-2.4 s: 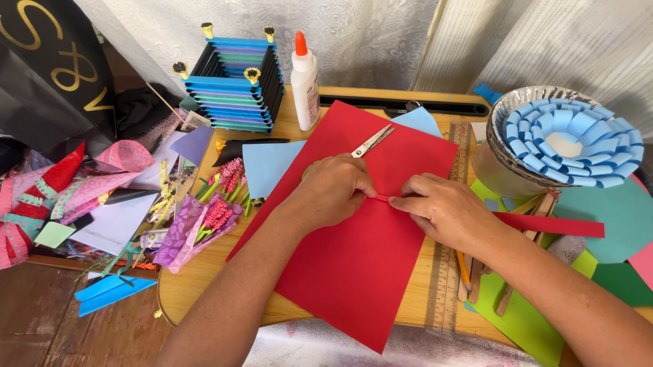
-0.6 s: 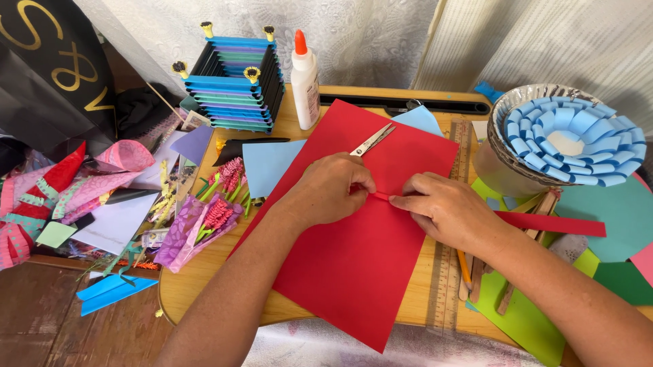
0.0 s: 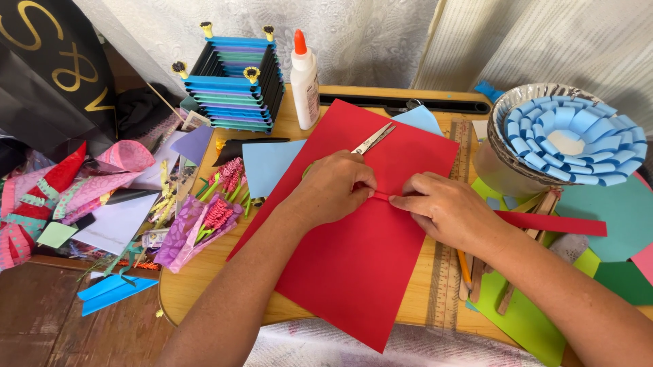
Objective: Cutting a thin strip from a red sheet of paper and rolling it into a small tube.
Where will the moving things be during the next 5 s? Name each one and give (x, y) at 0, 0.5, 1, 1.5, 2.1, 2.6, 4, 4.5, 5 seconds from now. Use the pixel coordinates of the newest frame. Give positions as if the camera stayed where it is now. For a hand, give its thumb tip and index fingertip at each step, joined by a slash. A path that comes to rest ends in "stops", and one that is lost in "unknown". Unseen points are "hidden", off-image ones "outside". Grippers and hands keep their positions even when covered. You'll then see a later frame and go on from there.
thin red paper strip: (382, 197) (380, 195) (377, 197) (377, 196) (377, 197) (381, 199) (393, 199) stops
right hand: (414, 211)/(397, 204) (414, 210)/(393, 201) (415, 212)/(393, 204) (415, 211)/(392, 205) (416, 213)/(389, 204) (414, 211)/(392, 205) (429, 214)/(414, 211) stops

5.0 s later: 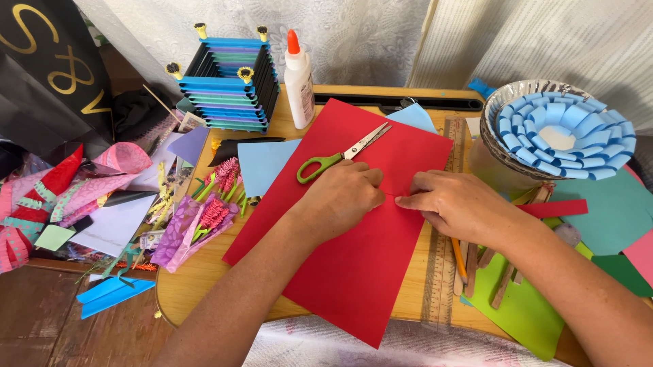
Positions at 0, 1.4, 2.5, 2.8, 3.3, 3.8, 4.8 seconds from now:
left hand: (369, 191)/(371, 204) (363, 193)/(369, 203) (368, 194)/(375, 200) (369, 196)/(374, 200) (358, 177)/(355, 174) (367, 191)/(370, 177) (365, 186)/(373, 197)
right hand: (426, 213)/(406, 209) (435, 206)/(418, 204) (439, 214)/(417, 208) (439, 214)/(417, 209) (440, 215)/(417, 207) (416, 199)/(402, 191) (421, 202)/(410, 194)

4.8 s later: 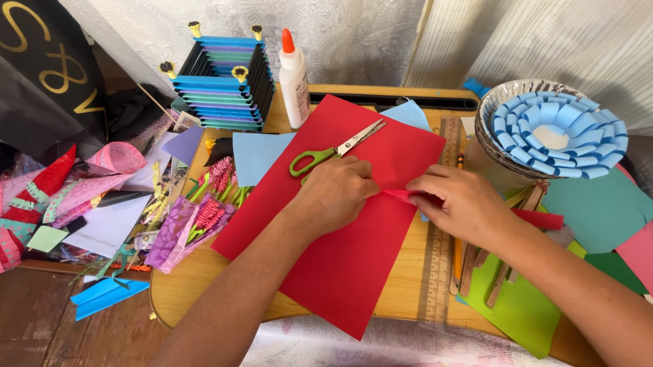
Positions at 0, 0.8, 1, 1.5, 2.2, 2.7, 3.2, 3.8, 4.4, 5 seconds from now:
thin red paper strip: (398, 194) (391, 194) (390, 195) (390, 192) (411, 195) (389, 192) (383, 193) (390, 198) (396, 196) (398, 195)
left hand: (363, 186)/(371, 196) (361, 186)/(364, 199) (362, 186)/(364, 200) (360, 186)/(362, 203) (378, 194)/(374, 207) (355, 193)/(356, 198) (353, 195)/(356, 200) (351, 189)/(359, 202) stops
right hand: (418, 201)/(407, 194) (427, 208)/(408, 201) (428, 208)/(408, 202) (427, 210)/(409, 205) (436, 204)/(420, 197) (404, 200)/(394, 189) (396, 198)/(387, 192) (406, 201)/(396, 193) (423, 201)/(414, 200) (424, 195)/(412, 192)

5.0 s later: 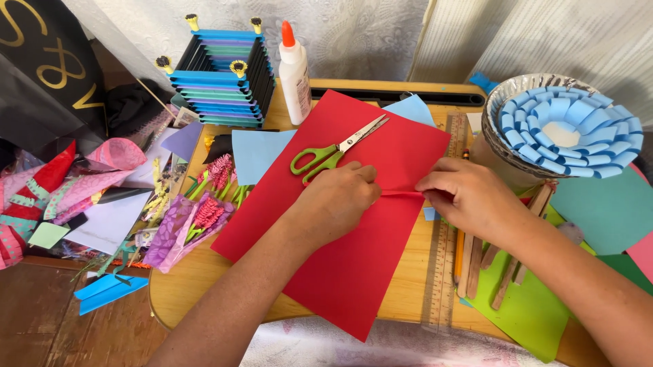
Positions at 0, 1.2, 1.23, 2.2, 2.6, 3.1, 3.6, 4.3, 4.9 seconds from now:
thin red paper strip: (402, 194) (397, 194) (397, 194) (404, 192) (392, 193) stops
left hand: (357, 190)/(362, 204) (363, 186)/(366, 201) (363, 186)/(365, 201) (378, 198)/(394, 197) (361, 186)/(355, 176) (367, 199)/(373, 194) (359, 198)/(368, 203) (356, 192)/(364, 204) (355, 188)/(361, 205)
right hand: (429, 194)/(416, 191) (434, 201)/(418, 201) (434, 201)/(418, 201) (433, 205)/(417, 203) (435, 204)/(416, 201) (400, 201)/(391, 188) (409, 198)/(397, 190) (413, 194)/(409, 194) (424, 193)/(417, 197)

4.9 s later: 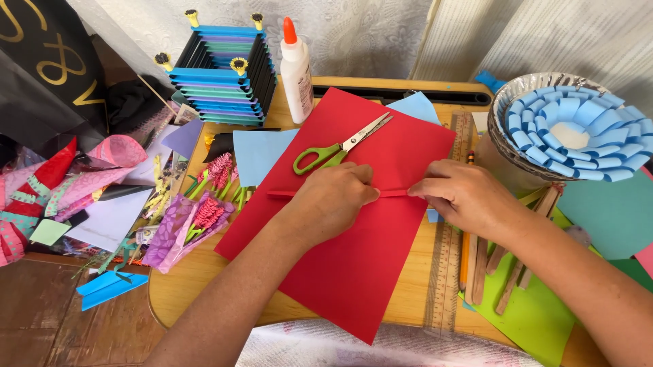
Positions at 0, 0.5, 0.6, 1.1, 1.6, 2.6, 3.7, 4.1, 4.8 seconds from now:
large red paper sheet: (349, 236) (349, 236) (349, 236) (349, 236) (335, 251) (332, 258) stops
left hand: (356, 188)/(362, 205) (358, 187)/(360, 207) (358, 187)/(361, 207) (358, 193)/(388, 196) (352, 196)/(359, 207) (357, 197)/(374, 201) (358, 197)/(362, 209) stops
right hand: (426, 194)/(419, 198) (427, 195)/(415, 197) (428, 195)/(416, 197) (428, 196)/(417, 198) (420, 203)/(412, 199) (425, 194)/(420, 198) (435, 199)/(417, 202) stops

